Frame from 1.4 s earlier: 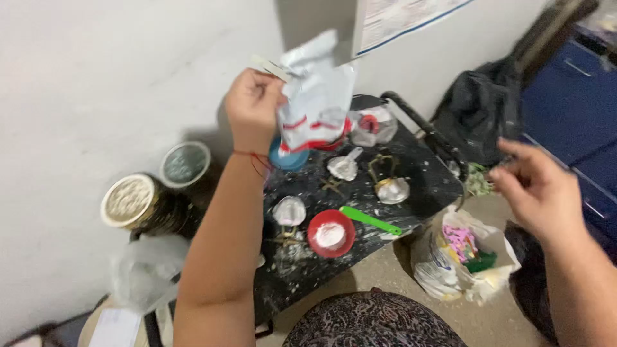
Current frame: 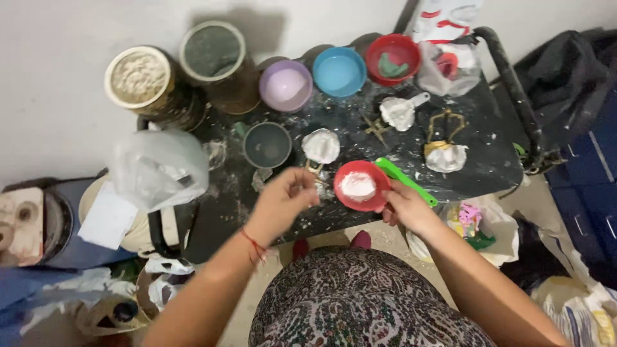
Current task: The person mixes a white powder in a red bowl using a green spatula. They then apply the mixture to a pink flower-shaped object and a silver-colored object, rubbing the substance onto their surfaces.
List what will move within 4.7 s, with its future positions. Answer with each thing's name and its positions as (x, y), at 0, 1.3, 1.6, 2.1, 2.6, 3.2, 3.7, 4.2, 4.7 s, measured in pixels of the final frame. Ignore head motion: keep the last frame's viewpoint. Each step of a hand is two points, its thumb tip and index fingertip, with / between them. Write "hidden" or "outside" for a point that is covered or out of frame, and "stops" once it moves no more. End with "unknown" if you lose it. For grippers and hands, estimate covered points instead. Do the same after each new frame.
red mixing bowl: (362, 186) (232, 228) (246, 212) (310, 187) (341, 201) (341, 213) (336, 217) (334, 212) (322, 210)
blue bowl: (339, 71) (333, 76) (337, 76) (386, 145) (410, 177) (408, 184) (408, 183) (405, 182) (376, 117)
left hand: (314, 195)/(316, 179) (231, 227)/(250, 213) (246, 212)/(261, 200) (298, 185)/(313, 175) (321, 193)/(334, 178) (325, 199)/(337, 188) (322, 201)/(335, 190) (321, 200)/(335, 188) (310, 194)/(321, 184)
right hand: (382, 191)/(377, 184) (331, 104)/(339, 100) (340, 111)/(348, 106) (400, 192)/(412, 180) (420, 221)/(434, 211) (420, 229)/(434, 220) (421, 227)/(434, 220) (421, 225)/(434, 216) (391, 150)/(400, 137)

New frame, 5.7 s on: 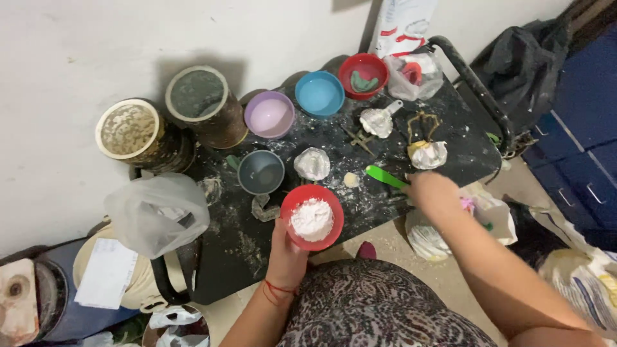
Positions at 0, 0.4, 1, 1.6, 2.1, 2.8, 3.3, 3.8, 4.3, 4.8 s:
red mixing bowl: (312, 217) (348, 199) (358, 195) (354, 195) (358, 199) (359, 205) (364, 214) (358, 212) (351, 217) (347, 218)
green spatula: (395, 181) (401, 177) (364, 202) (358, 189) (354, 209) (358, 220) (364, 206) (375, 209) (366, 217) (353, 222)
left hand: (284, 217)/(301, 203) (321, 193)/(340, 177) (330, 178)/(351, 170) (330, 173)/(352, 169) (335, 176)/(355, 172) (339, 178)/(357, 179) (345, 181)/(366, 182) (338, 188)/(356, 182) (334, 195)/(351, 188) (332, 200)/(344, 188)
right hand: (401, 187)/(413, 185) (417, 187)/(414, 171) (393, 190)/(395, 202) (389, 181)/(393, 193) (379, 196)/(383, 207) (381, 205)/(384, 215) (382, 190)/(390, 200) (383, 207)/(408, 210) (380, 212)/(400, 216) (374, 215)/(388, 216)

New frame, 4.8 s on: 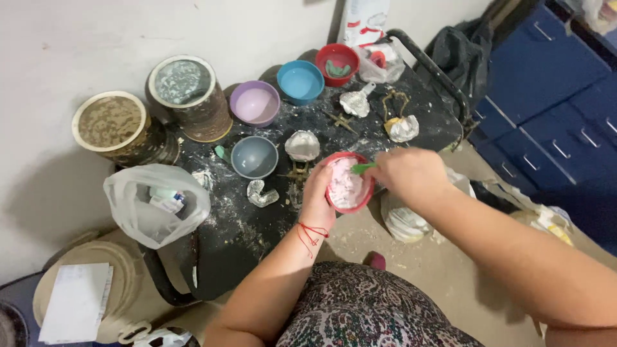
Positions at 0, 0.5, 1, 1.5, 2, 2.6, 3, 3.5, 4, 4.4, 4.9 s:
red mixing bowl: (347, 182) (370, 168) (387, 166) (372, 160) (389, 162) (388, 165) (391, 166) (389, 166) (388, 165) (379, 163) (383, 166)
green spatula: (364, 168) (381, 154) (393, 143) (399, 167) (400, 157) (406, 158) (395, 152) (402, 138) (404, 144) (383, 189) (381, 184)
left hand: (332, 166)/(340, 156) (354, 155)/(358, 145) (375, 152)/(374, 141) (363, 151)/(355, 146) (374, 152)/(373, 142) (373, 148)/(374, 138) (387, 158)/(384, 138) (390, 154)/(381, 138) (386, 159)/(373, 149) (357, 169)/(352, 144) (380, 159)/(366, 144)
right hand: (373, 172)/(386, 171) (392, 156)/(405, 156) (408, 137)/(411, 135) (409, 178)/(420, 183) (421, 165)/(409, 155) (420, 166)/(408, 157) (413, 156)/(407, 149) (413, 140)/(409, 130) (421, 148)/(414, 138) (391, 192)/(383, 198) (400, 207)/(390, 198)

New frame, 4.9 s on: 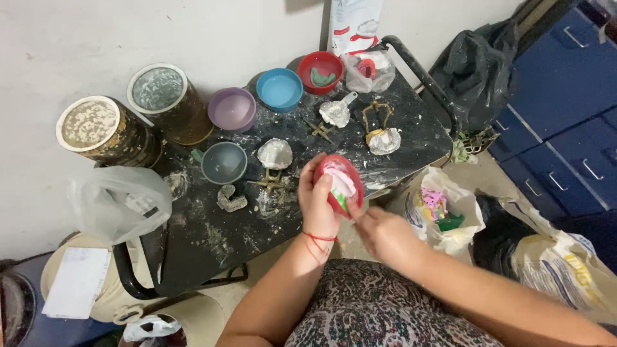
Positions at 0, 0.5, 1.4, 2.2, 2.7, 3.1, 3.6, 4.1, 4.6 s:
red mixing bowl: (339, 185) (335, 176) (359, 182) (344, 180) (342, 176) (348, 178) (360, 184) (368, 193) (344, 182)
green spatula: (343, 202) (342, 196) (376, 163) (357, 205) (355, 220) (351, 194) (370, 166) (385, 166) (351, 213)
left hand: (334, 178)/(326, 160) (334, 177)/(323, 151) (348, 210)/(347, 153) (326, 188)/(319, 161) (337, 174)/(327, 151) (343, 174)/(337, 149) (352, 175)/(355, 157) (366, 179)/(356, 166) (325, 195)/(318, 164)
right hand: (359, 228)/(353, 217) (354, 220)/(347, 200) (400, 156)/(384, 153) (364, 209)/(361, 221) (350, 230)/(343, 210) (366, 215)/(356, 189) (397, 171)/(387, 159) (398, 166)/(389, 156) (357, 221)/(349, 221)

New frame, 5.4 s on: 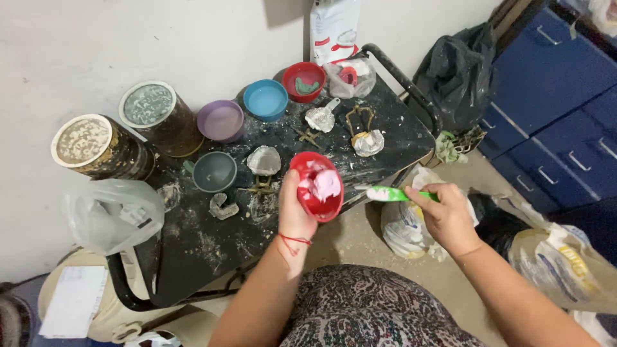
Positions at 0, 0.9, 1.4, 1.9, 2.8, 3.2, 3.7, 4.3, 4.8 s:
red mixing bowl: (317, 187) (347, 193) (352, 194) (352, 183) (350, 167) (338, 166) (319, 171) (325, 183) (325, 183)
green spatula: (401, 195) (370, 168) (376, 169) (355, 190) (353, 174) (358, 175) (365, 193) (383, 189) (377, 191)
left hand: (297, 168)/(307, 165) (355, 187)/(347, 162) (338, 185)/(334, 165) (320, 172)/(331, 153) (335, 150)/(337, 133) (322, 162)/(322, 138) (289, 159)/(301, 149) (269, 193)/(266, 197) (207, 222)/(211, 217)
right hand: (423, 199)/(409, 192) (385, 170)/(381, 163) (395, 173)/(391, 168) (375, 207)/(371, 196) (384, 184)/(371, 177) (371, 196)/(368, 176) (377, 201)/(360, 200) (389, 195)/(380, 200) (383, 199)/(374, 199)

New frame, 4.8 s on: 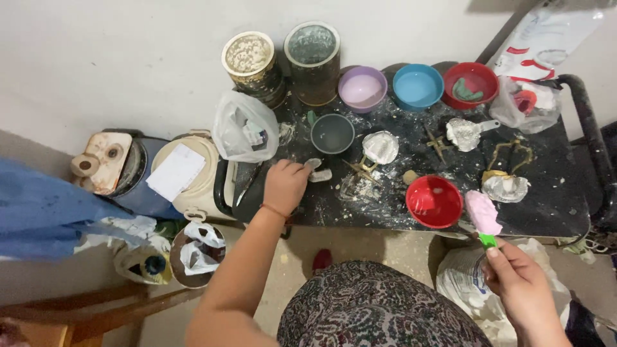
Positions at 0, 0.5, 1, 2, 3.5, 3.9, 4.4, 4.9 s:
green spatula: (488, 239) (501, 227) (547, 252) (532, 239) (530, 219) (524, 223) (490, 203) (575, 219)
U-shaped metal dental impression tray: (317, 171) (434, 200) (487, 222) (485, 251) (468, 185) (456, 172) (474, 174) (474, 212)
left hand: (304, 170)/(310, 168) (430, 214)/(434, 208) (472, 228)/(466, 234) (470, 231)/(478, 239) (450, 197)/(455, 205) (437, 187)/(443, 191) (469, 201)/(470, 199) (451, 210)/(458, 217)
right hand: (490, 250)/(477, 244) (482, 235)/(481, 231) (511, 243)/(516, 254) (527, 251)/(538, 224) (562, 249)/(555, 224) (544, 251)/(549, 227) (487, 235)/(504, 215) (555, 245)/(582, 216)

